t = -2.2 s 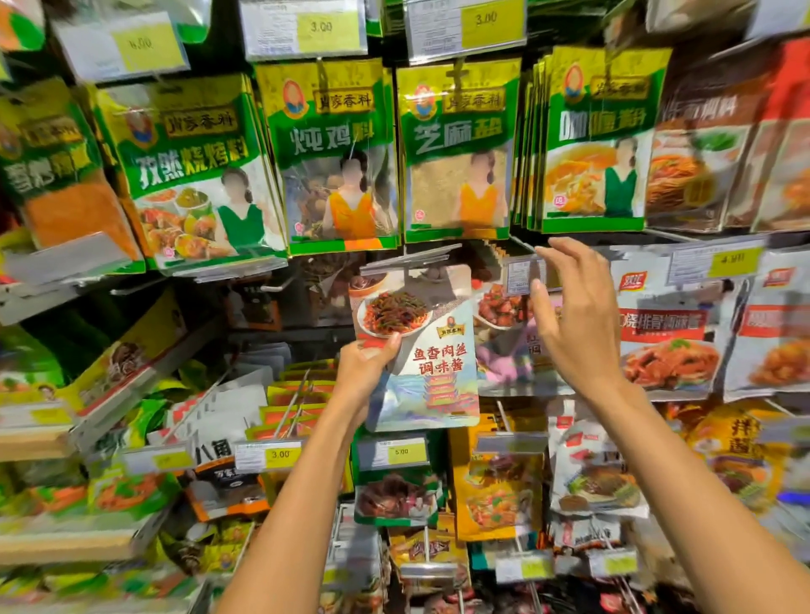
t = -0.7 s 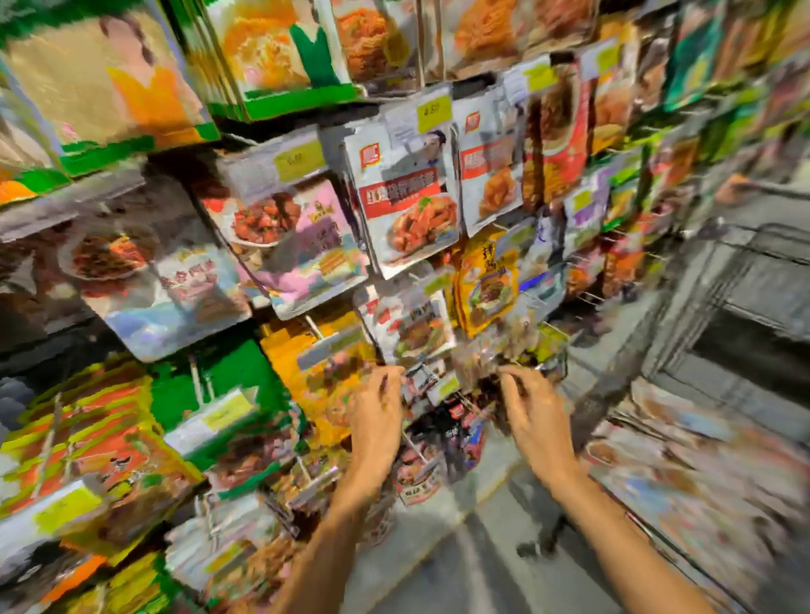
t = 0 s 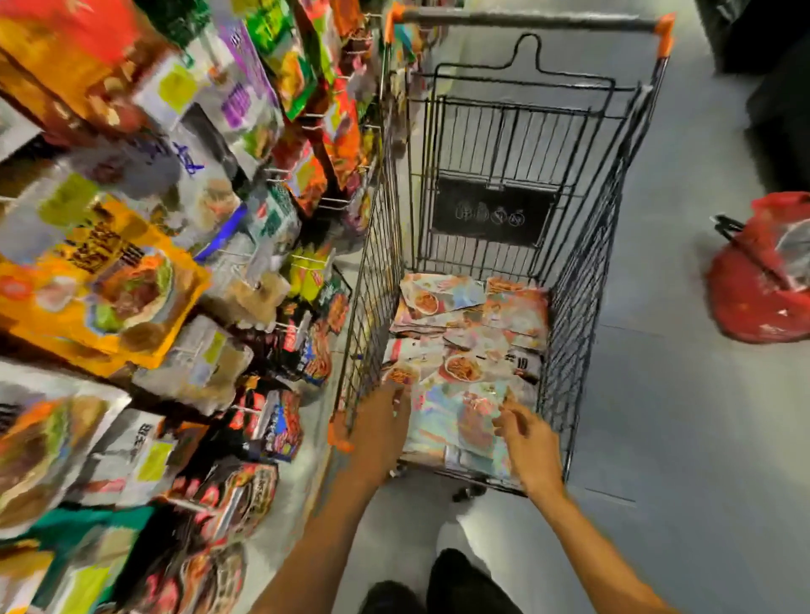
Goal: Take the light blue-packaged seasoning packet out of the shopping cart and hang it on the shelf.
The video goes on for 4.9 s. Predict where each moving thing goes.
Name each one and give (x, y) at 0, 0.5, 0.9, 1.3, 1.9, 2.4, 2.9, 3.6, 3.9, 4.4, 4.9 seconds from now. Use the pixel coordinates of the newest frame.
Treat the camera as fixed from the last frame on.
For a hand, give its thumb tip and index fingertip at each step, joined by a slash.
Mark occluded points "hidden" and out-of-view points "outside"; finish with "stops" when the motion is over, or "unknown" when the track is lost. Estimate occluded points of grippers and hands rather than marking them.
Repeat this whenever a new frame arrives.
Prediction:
light blue seasoning packet: (466, 400) (466, 400) (461, 393) (474, 391) (464, 304) (138, 316) hidden hidden hidden hidden hidden
light blue seasoning packet: (408, 403) (408, 403) (409, 394) (421, 382) (363, 298) outside hidden hidden hidden hidden hidden
left hand: (406, 394)/(410, 391) (401, 392)/(395, 394) (405, 395)/(378, 394) (426, 381)/(424, 378) (358, 296)/(346, 317) outside unknown
right hand: (505, 413)/(496, 411) (490, 401)/(505, 395) (479, 404)/(493, 408) (483, 399)/(486, 401) (469, 314)/(476, 318) (191, 299)/(189, 297) unknown

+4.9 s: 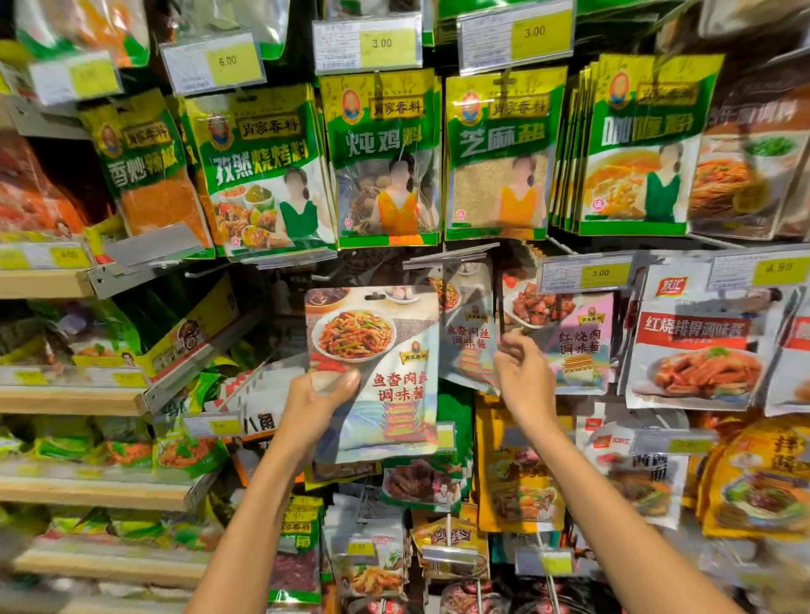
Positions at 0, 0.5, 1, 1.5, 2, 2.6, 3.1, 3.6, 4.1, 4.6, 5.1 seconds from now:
light blue seasoning packet: (373, 372) (452, 349) (443, 339) (443, 317) stops
left hand: (359, 368)/(350, 403) (435, 352)/(439, 358) (429, 336)/(428, 343) (427, 319)/(414, 337) (448, 377)/(447, 379) outside outside outside outside outside outside
right hand: (496, 351)/(498, 339) (564, 280)/(572, 247) (561, 281)/(579, 248) (562, 281)/(577, 248) (587, 405)/(588, 390) outside outside outside outside outside outside

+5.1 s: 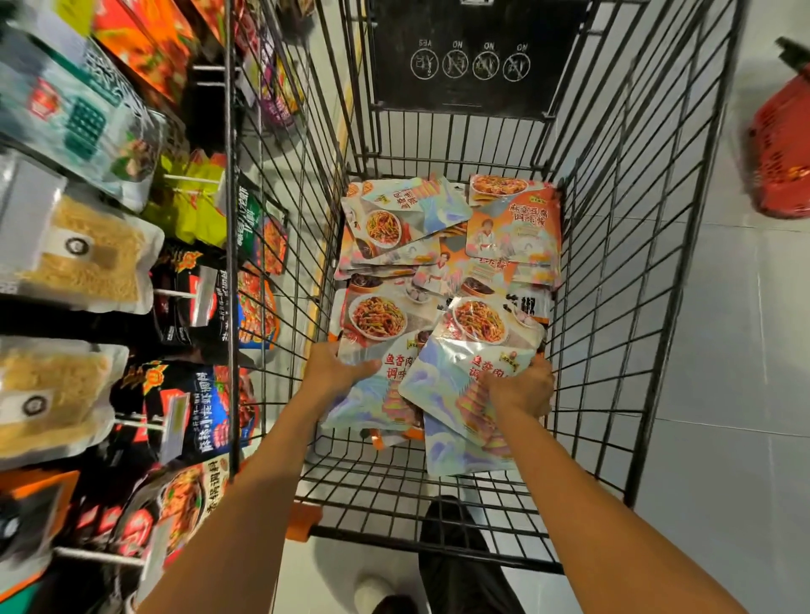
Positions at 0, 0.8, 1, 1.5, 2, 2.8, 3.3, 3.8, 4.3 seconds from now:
light blue seasoning packet: (472, 365) (453, 362) (462, 363) (404, 324) hidden hidden hidden hidden hidden
light blue seasoning packet: (380, 354) (371, 364) (373, 363) (92, 419) hidden hidden hidden hidden hidden
left hand: (379, 365)/(367, 363) (381, 390)/(371, 370) (377, 384)/(372, 368) (130, 406)/(141, 363) unknown
right hand: (481, 372)/(525, 362) (443, 374)/(470, 379) (450, 381)/(465, 386) (416, 349)/(423, 345) unknown

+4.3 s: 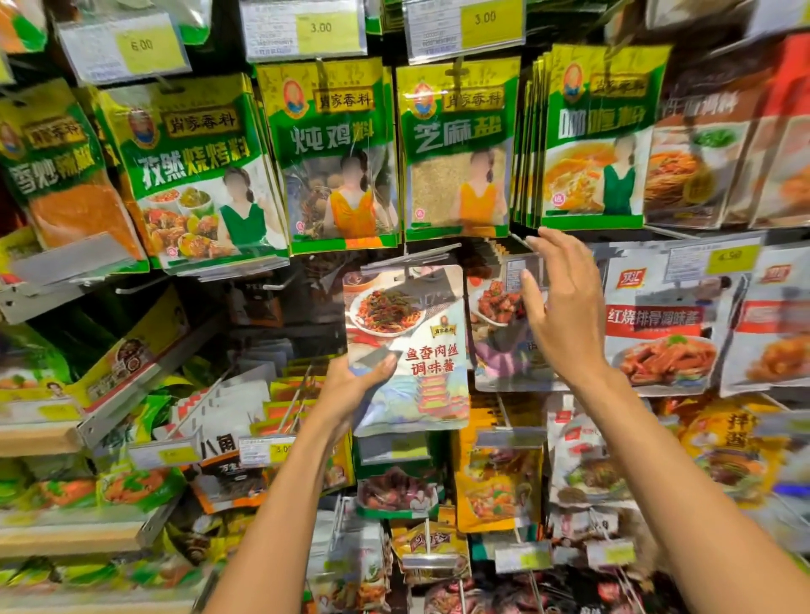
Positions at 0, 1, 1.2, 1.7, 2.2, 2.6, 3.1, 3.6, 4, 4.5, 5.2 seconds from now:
light blue seasoning packet: (408, 349) (406, 328) stops
left hand: (397, 362)/(397, 351) (404, 334)/(391, 362) (385, 365)/(358, 366) (675, 572)/(680, 587) outside outside outside outside outside outside outside
right hand: (529, 273)/(533, 240) (531, 282)/(547, 245) (545, 328)/(558, 295) outside outside outside outside outside outside outside outside

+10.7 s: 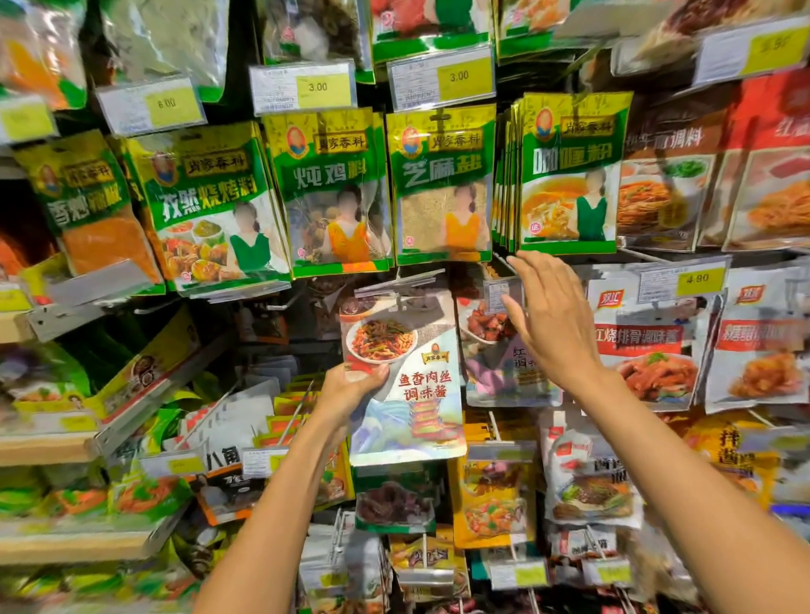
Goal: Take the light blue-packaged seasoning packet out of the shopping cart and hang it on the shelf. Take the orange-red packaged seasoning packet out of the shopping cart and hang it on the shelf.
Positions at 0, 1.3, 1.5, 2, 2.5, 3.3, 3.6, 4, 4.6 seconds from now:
light blue seasoning packet: (404, 376) (402, 361) (406, 354) (403, 355) (407, 354) hidden hidden hidden hidden
left hand: (390, 371)/(388, 367) (384, 333)/(366, 369) (386, 331)/(378, 360) (381, 353)/(361, 359) (574, 496)/(581, 518) outside outside outside outside
right hand: (508, 297)/(519, 260) (505, 309)/(515, 273) (504, 308)/(514, 273) (512, 322)/(524, 285) (687, 531)/(675, 521) outside outside outside outside

